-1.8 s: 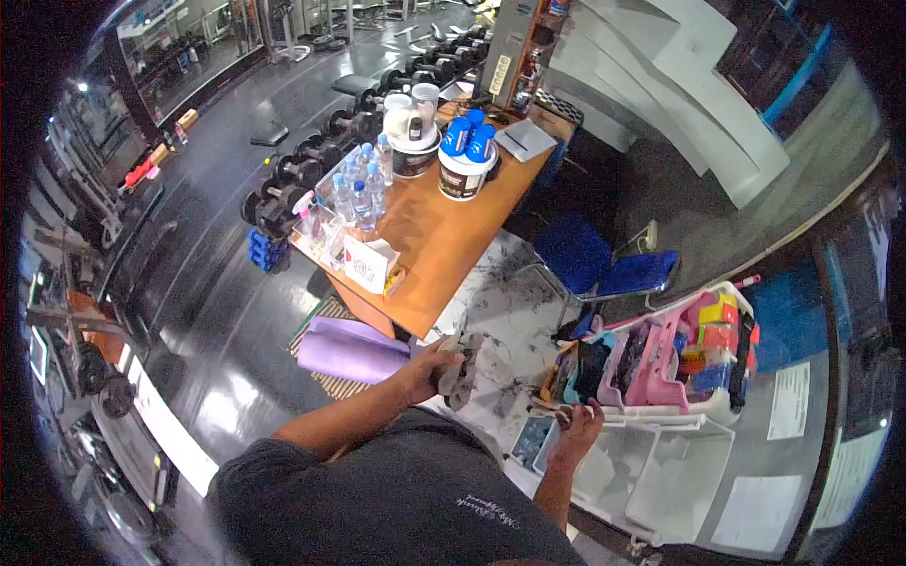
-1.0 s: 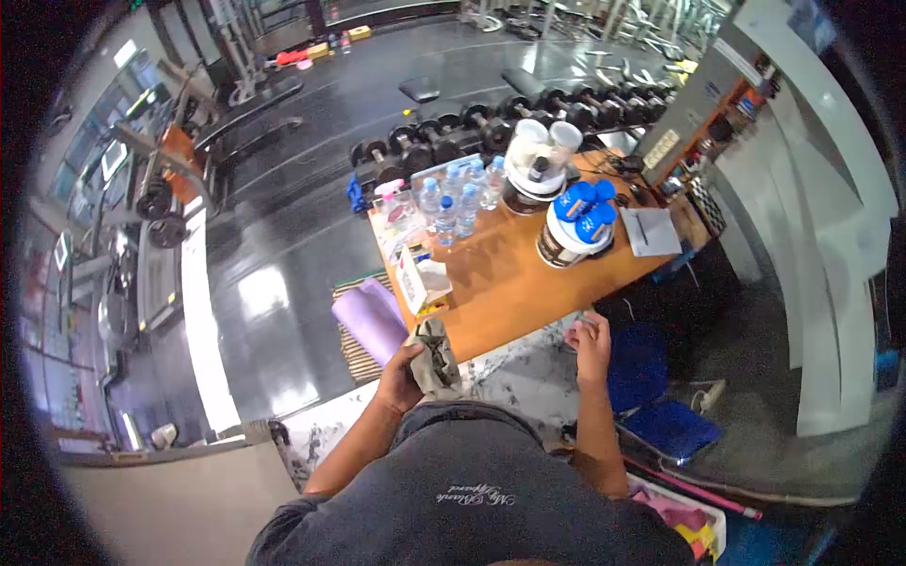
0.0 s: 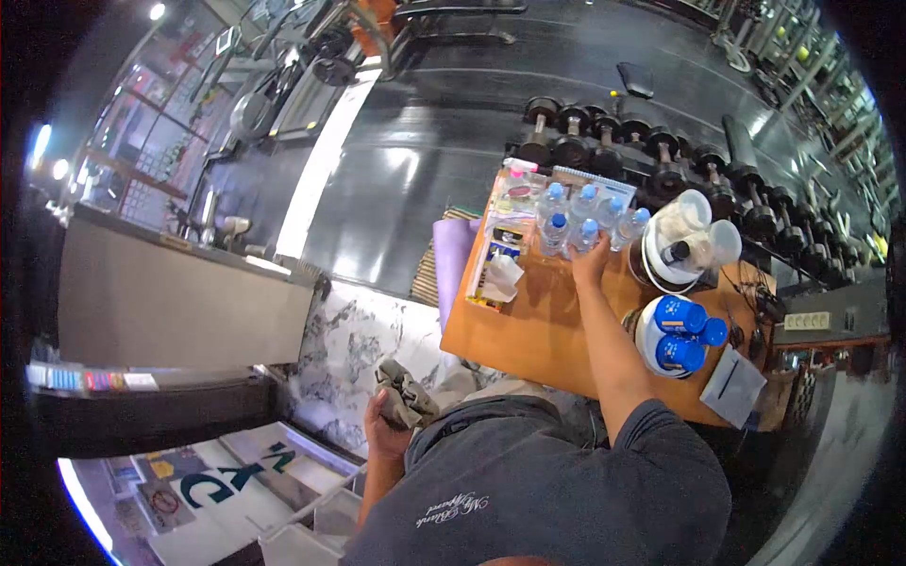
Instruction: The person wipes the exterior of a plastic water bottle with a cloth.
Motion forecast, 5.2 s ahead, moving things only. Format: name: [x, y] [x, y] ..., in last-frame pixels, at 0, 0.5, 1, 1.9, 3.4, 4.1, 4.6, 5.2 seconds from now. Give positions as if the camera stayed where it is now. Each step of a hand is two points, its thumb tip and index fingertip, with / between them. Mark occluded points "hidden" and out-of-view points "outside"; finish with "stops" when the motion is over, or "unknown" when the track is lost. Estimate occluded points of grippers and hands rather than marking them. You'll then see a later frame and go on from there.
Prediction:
grey-green cloth: [405, 395] [408, 351] [416, 345] [367, 363] [357, 359] [357, 394] [338, 402] [326, 400]
Le Minerale water bottle with light blue cap: [583, 238] [579, 314] [426, 388] [366, 409] [361, 363] [377, 360] [344, 368] [375, 381]
left hand: [381, 392]/[394, 377] [382, 350]/[403, 334] [402, 363]/[438, 334] [369, 383]/[376, 368] [361, 385]/[360, 365] [347, 407]/[353, 401] [326, 409]/[336, 407] [320, 410]/[327, 401]
right hand: [569, 243]/[596, 229] [570, 316]/[597, 292] [413, 386]/[447, 342] [354, 401]/[405, 354] [379, 387]/[437, 327] [408, 389]/[457, 331] [359, 380]/[419, 339] [388, 383]/[453, 353]

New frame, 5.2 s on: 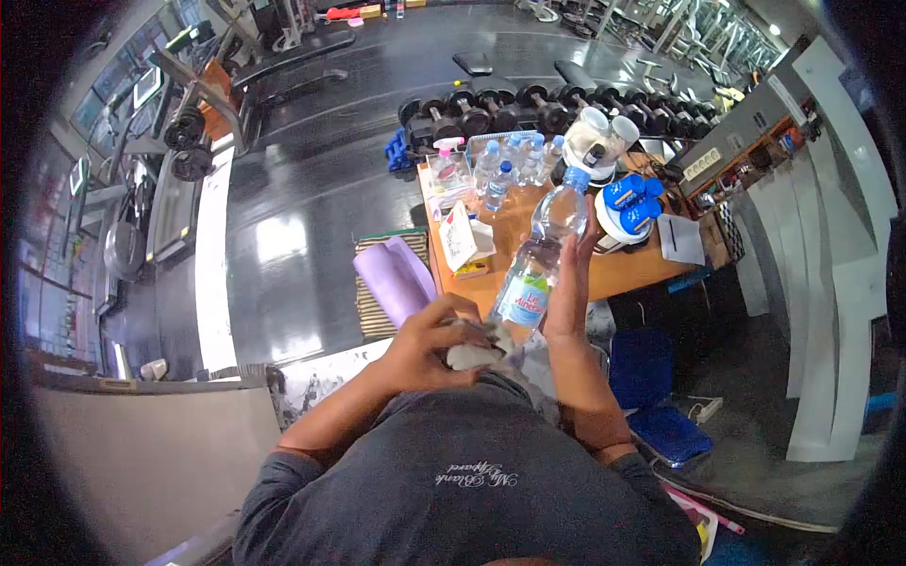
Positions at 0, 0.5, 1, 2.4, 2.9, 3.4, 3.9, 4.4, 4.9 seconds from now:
grey-green cloth: [478, 348] [453, 253] [498, 282] [469, 322] [501, 216] [515, 293] [507, 362] [479, 253] [509, 252]
Le Minerale water bottle with light blue cap: [544, 256] [506, 277] [506, 267] [522, 259] [505, 284] [524, 257] [537, 257] [516, 276] [517, 276]
left hand: [473, 371]/[485, 343] [467, 269]/[454, 241] [504, 303]/[499, 267] [476, 344]/[480, 313] [514, 234]/[508, 200] [518, 324]/[522, 290] [502, 383]/[517, 350] [487, 273]/[489, 233] [519, 268]/[512, 231]
right hand: [567, 235]/[580, 200] [517, 263]/[499, 251] [538, 255]/[509, 238] [545, 248]/[524, 229] [545, 265]/[494, 257] [553, 253]/[530, 228] [545, 258]/[544, 230] [544, 264]/[509, 247] [548, 257]/[547, 216]

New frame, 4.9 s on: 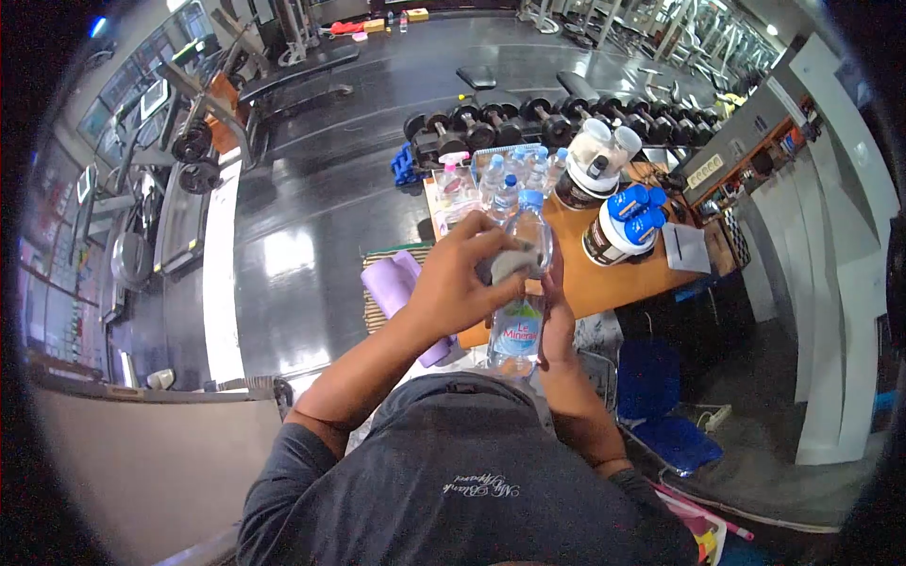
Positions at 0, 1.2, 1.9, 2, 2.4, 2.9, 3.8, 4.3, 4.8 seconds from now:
grey-green cloth: [512, 265] [486, 355] [531, 293] [528, 292] [528, 349] [512, 383] [533, 209] [543, 306] [526, 363]
Le Minerale water bottle with light blue cap: [521, 289] [529, 265] [535, 272] [536, 272] [542, 265] [544, 269] [524, 298] [541, 275] [548, 268]
left hand: [523, 280]/[516, 244] [490, 374]/[501, 347] [535, 301]/[532, 270] [533, 304]/[531, 274] [529, 359]/[539, 328] [507, 399]/[521, 372] [543, 222]/[533, 197] [542, 323]/[546, 288] [523, 374]/[532, 344]
right hand: [551, 269]/[550, 229] [542, 253]/[548, 225] [556, 285]/[553, 244] [558, 285]/[553, 248] [579, 277]/[551, 242] [560, 274]/[536, 250] [544, 309]/[525, 255] [598, 282]/[559, 250] [549, 289]/[561, 240]

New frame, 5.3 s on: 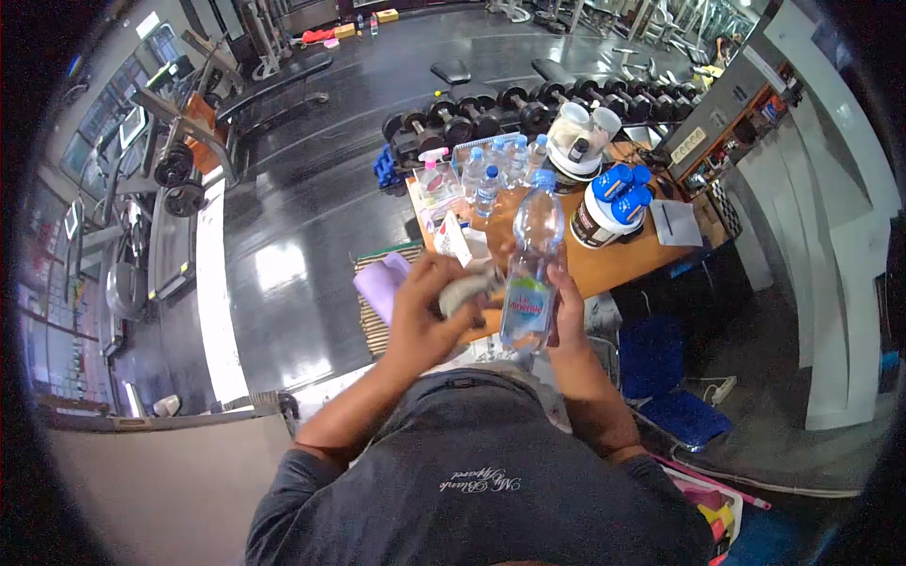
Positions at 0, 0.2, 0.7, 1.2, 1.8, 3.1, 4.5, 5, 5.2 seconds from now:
grey-green cloth: [469, 291] [490, 194] [546, 319] [510, 302] [479, 335] [451, 445] [443, 457] stops
Le Minerale water bottle with light blue cap: [532, 263] [529, 278] [551, 254] [542, 253] [588, 267] [472, 478] [499, 532] hidden hidden
left hand: [479, 304]/[476, 276] [506, 206]/[498, 177] [543, 336]/[558, 296] [514, 325]/[520, 290] [485, 346]/[486, 327] [462, 437]/[461, 438] [450, 456]/[448, 454] stops
right hand: [555, 267]/[537, 231] [559, 286]/[523, 252] [570, 275]/[554, 235] [553, 264]/[548, 233] [583, 275]/[592, 246] [467, 464]/[484, 475] [509, 521]/[506, 538] [503, 517]/[501, 533] [498, 514]/[501, 526]

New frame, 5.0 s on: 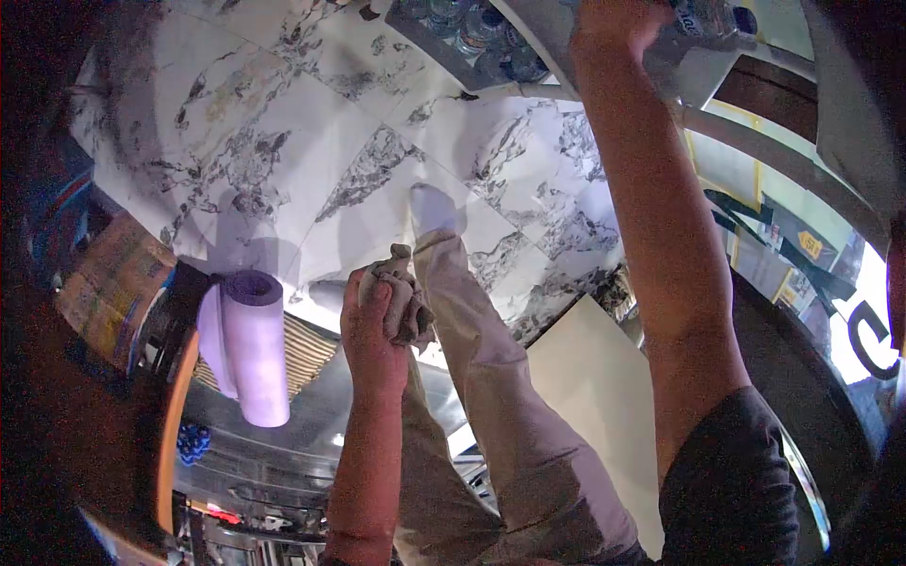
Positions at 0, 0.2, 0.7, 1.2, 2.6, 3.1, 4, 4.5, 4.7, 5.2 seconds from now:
grey-green cloth: [399, 297] [395, 306] outside hidden hidden hidden hidden hidden hidden hidden
left hand: [382, 287]/[378, 268] [376, 296]/[373, 275] outside/[310, 554] unknown

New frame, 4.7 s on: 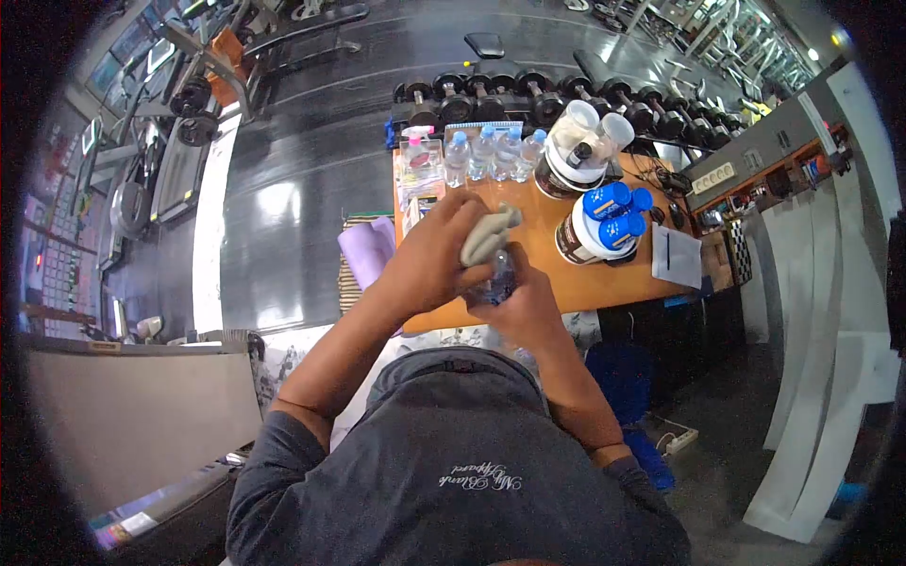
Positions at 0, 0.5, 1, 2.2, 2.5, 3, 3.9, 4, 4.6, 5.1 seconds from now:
grey-green cloth: [488, 235] [477, 245] [475, 236] [515, 262] [513, 257] [518, 259] [511, 268] [514, 295] [443, 295] [488, 204]
Aqua water bottle with dark blue cap: [493, 283] [493, 309] [488, 289] [506, 250] [508, 254] [511, 247] [521, 231] [526, 229] [527, 234] [498, 257]
left hand: [483, 262]/[498, 210] [479, 277]/[494, 234] [486, 262]/[483, 202] [514, 288]/[512, 249] [514, 269]/[517, 226] [518, 275]/[519, 240] [516, 293]/[514, 254] [516, 311]/[516, 274] [462, 301]/[453, 285] [505, 223]/[491, 189]
right hand: [462, 303]/[488, 247] [477, 330]/[471, 255] [521, 259]/[497, 201] [555, 223]/[534, 189] [560, 228]/[534, 191] [559, 212]/[548, 188] [565, 208]/[539, 196] [566, 210]/[543, 197] [550, 222]/[521, 216] [546, 246]/[515, 207]

